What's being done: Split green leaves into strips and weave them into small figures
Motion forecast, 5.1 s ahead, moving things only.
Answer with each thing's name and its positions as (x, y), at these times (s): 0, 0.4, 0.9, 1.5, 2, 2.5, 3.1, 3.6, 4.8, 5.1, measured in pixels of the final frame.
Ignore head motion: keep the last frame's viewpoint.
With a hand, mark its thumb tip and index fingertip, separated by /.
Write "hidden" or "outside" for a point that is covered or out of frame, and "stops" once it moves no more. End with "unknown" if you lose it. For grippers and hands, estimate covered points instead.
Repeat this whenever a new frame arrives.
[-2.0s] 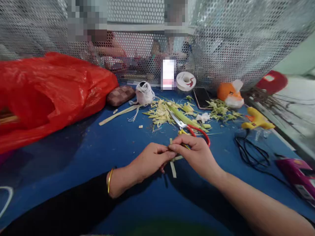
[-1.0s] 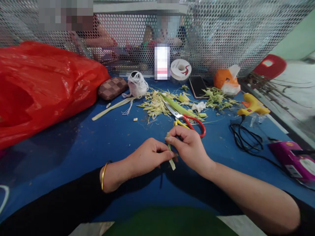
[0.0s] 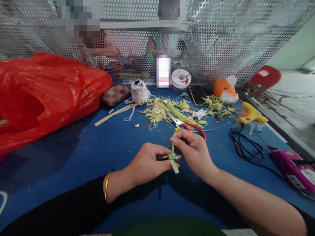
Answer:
small woven leaf figure: (173, 157) (171, 149) (172, 141) (172, 152) (174, 159) (164, 141) (168, 147) (172, 159) (168, 146) (170, 139)
left hand: (178, 165)/(176, 166) (178, 160)/(177, 155) (172, 142)/(170, 147) (177, 150)/(172, 159) (180, 159)/(174, 165) (168, 137)/(169, 144) (174, 141)/(177, 149) (180, 158)/(173, 167) (170, 144)/(169, 145) (169, 139)/(167, 135)
right hand: (172, 138)/(175, 145) (173, 132)/(177, 140) (172, 133)/(171, 136) (166, 145)/(167, 147) (167, 146)/(170, 148) (168, 140)/(173, 149) (171, 136)/(169, 138) (167, 144)/(172, 148) (166, 151)/(168, 151) (172, 138)/(168, 138)

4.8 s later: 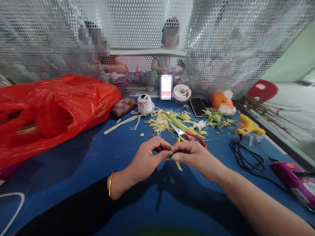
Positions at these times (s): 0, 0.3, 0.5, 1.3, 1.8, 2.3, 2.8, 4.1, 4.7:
left hand: (173, 151)/(173, 152) (172, 147)/(170, 143) (178, 155)/(173, 142) (172, 158)/(176, 149) (172, 156)/(177, 151) (175, 155)/(171, 150) (174, 153)/(170, 151) (174, 154)/(171, 151) (171, 147)/(170, 150)
right hand: (170, 157)/(171, 158) (175, 146)/(172, 147) (177, 150)/(169, 150) (176, 149)/(173, 154) (173, 146)/(175, 151) (173, 146)/(173, 152) (174, 146)/(175, 153) (170, 152)/(173, 151) (170, 151)/(172, 149)

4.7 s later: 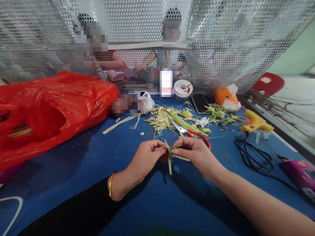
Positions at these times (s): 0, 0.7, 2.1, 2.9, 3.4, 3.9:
small woven leaf figure: (170, 151) (168, 148) (171, 153) (152, 149) stops
long pale leaf strip: (121, 123) (121, 123) (121, 123) (116, 125) (128, 112) (179, 129)
red and yellow scissors: (184, 131) (184, 131) (184, 131) (180, 133) (182, 138) (209, 155)
left hand: (172, 147)/(171, 150) (171, 146)/(170, 144) (174, 154)/(176, 149) (132, 118)/(136, 122) (128, 118)/(127, 119) (180, 141)/(174, 145)
right hand: (171, 152)/(174, 150) (174, 147)/(173, 144) (172, 148)/(177, 153) (181, 137)/(178, 137) (181, 137)/(178, 138) (172, 159)/(175, 163)

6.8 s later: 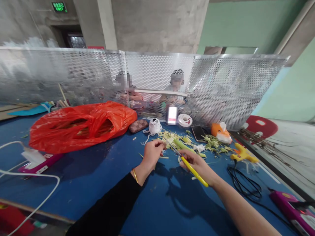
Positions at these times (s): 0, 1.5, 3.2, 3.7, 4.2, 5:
long pale leaf strip: (166, 142) (171, 151) (160, 141) (162, 141) (163, 144) (143, 147)
red and yellow scissors: (183, 158) (184, 159) (192, 152) (188, 156) (184, 158) (181, 166)
tapered green leaf piece: (181, 145) (181, 145) (181, 145) (181, 145) (181, 145) (179, 134)
left hand: (166, 143)/(167, 146) (167, 137)/(165, 140) (162, 140)/(162, 144) (166, 143)/(165, 147) (168, 144)/(165, 148) (153, 129)/(153, 132)
right hand: (178, 162)/(177, 156) (179, 164)/(177, 156) (183, 155)/(186, 148) unknown

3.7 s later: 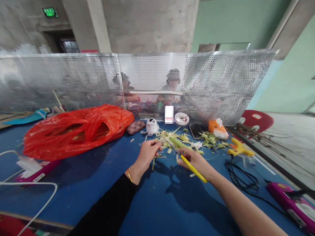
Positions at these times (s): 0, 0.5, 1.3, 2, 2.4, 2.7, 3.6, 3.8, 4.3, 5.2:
long pale leaf strip: (158, 142) (159, 145) (140, 149) (148, 152) (152, 164) (162, 160) (175, 153) (175, 153) (175, 150) (174, 150)
red and yellow scissors: (184, 154) (181, 157) (179, 165) stops
tapered green leaf piece: (178, 143) (178, 143) (174, 133) (136, 142) stops
crumpled white tissue: (196, 146) (196, 146) (196, 143) (196, 141) (208, 130) (183, 139) (183, 143) (183, 143) (187, 139) (198, 137)
left hand: (163, 143)/(162, 147) (165, 144)/(163, 148) (148, 130)/(149, 133) (158, 135)/(157, 138) (167, 144)/(165, 147) (171, 148)/(169, 152) (172, 157)/(173, 155) (170, 153)/(175, 153) (172, 153)/(173, 157) (173, 151)/(176, 153)

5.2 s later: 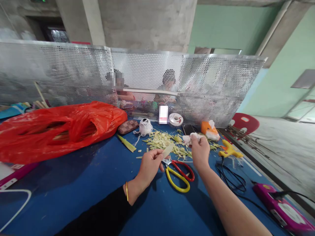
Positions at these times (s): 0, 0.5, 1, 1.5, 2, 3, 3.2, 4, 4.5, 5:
long pale leaf strip: (166, 152) (170, 158) (172, 152) (154, 151) (157, 159) (156, 143) (159, 143) (162, 142) (165, 143) (165, 145)
crumpled white tissue: (191, 138) (180, 144) (175, 146) (166, 159) (179, 142) stops
left hand: (165, 154)/(168, 155) (168, 159)/(169, 161) (166, 152)/(167, 154) (148, 137)/(149, 139) (154, 141)/(155, 145) (163, 150)/(162, 155) (167, 154)/(165, 160) (168, 155)/(168, 158) (173, 158)/(169, 157) (170, 158)/(168, 159)
right hand: (192, 134)/(191, 138) (174, 145)/(177, 144) (170, 148)/(171, 152) (162, 166)/(162, 169) (167, 152)/(167, 156) (171, 155)/(166, 151) (168, 162)/(162, 162) (169, 157)/(171, 161) (170, 156)/(175, 157) (165, 158)/(174, 158)

